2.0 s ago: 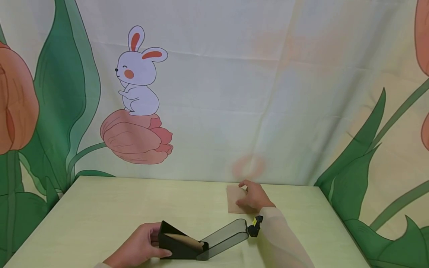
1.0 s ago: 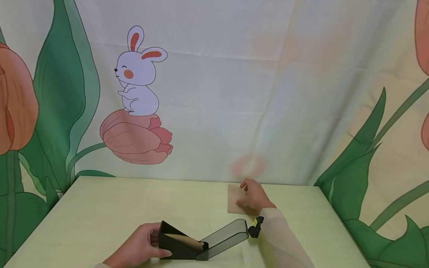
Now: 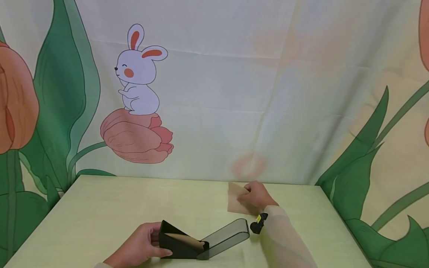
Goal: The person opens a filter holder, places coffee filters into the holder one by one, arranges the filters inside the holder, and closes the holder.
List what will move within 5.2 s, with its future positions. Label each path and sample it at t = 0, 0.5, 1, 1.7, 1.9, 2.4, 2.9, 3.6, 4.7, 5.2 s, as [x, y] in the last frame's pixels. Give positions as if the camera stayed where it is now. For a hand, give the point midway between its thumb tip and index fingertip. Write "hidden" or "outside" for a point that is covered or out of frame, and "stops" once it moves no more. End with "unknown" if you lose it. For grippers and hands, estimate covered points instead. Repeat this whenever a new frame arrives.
brown paper coffee filter: [238, 199] [241, 196] [240, 190] [226, 194] [221, 195] [212, 203] [204, 211] [194, 220] [184, 226] [180, 228]
right hand: [234, 191] [238, 187] [238, 183] [223, 188] [219, 188] [211, 195] [204, 203] [196, 210] [186, 217] [183, 220]

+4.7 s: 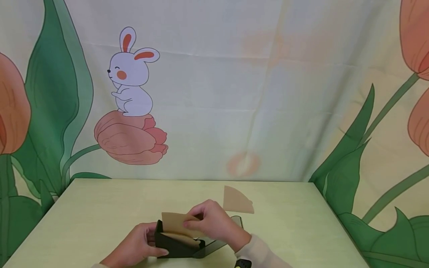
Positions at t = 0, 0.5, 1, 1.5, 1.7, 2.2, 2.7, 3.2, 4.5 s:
brown paper coffee filter: [179, 225] [176, 227] [175, 229] [176, 233] [176, 234] [175, 237] [174, 235] [174, 235] hidden
right hand: [181, 216] [178, 219] [177, 219] [178, 222] [178, 223] [180, 230] [179, 228] [180, 228] [230, 184]

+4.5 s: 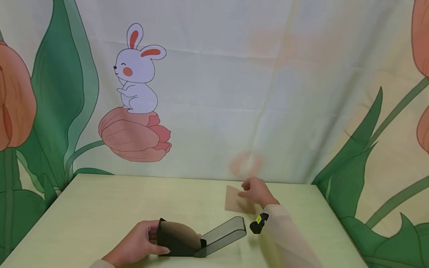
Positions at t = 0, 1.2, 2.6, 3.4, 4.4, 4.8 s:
brown paper coffee filter: [237, 200] [235, 200] [235, 201] [235, 201] [232, 197] [225, 197]
right hand: [232, 184] [232, 189] [231, 189] [230, 190] [225, 188] [221, 187]

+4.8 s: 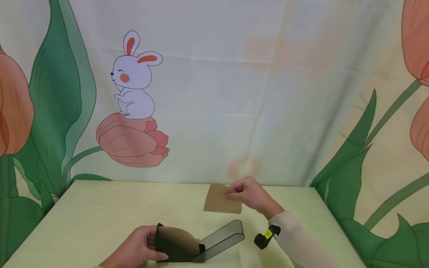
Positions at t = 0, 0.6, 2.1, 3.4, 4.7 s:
brown paper coffee filter: [222, 199] [203, 206] [193, 219] [178, 232] [177, 235]
right hand: [218, 191] [203, 195] [193, 206] [179, 221] [179, 226]

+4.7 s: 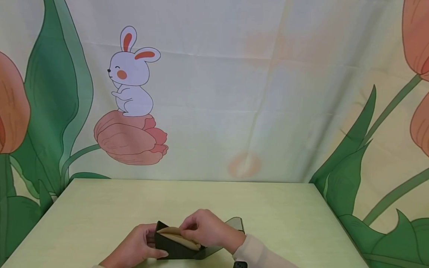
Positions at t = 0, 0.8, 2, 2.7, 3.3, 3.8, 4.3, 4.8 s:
right hand: [179, 223] [180, 230] [187, 223] [221, 221] [221, 219] [206, 212] [184, 211] [169, 215]

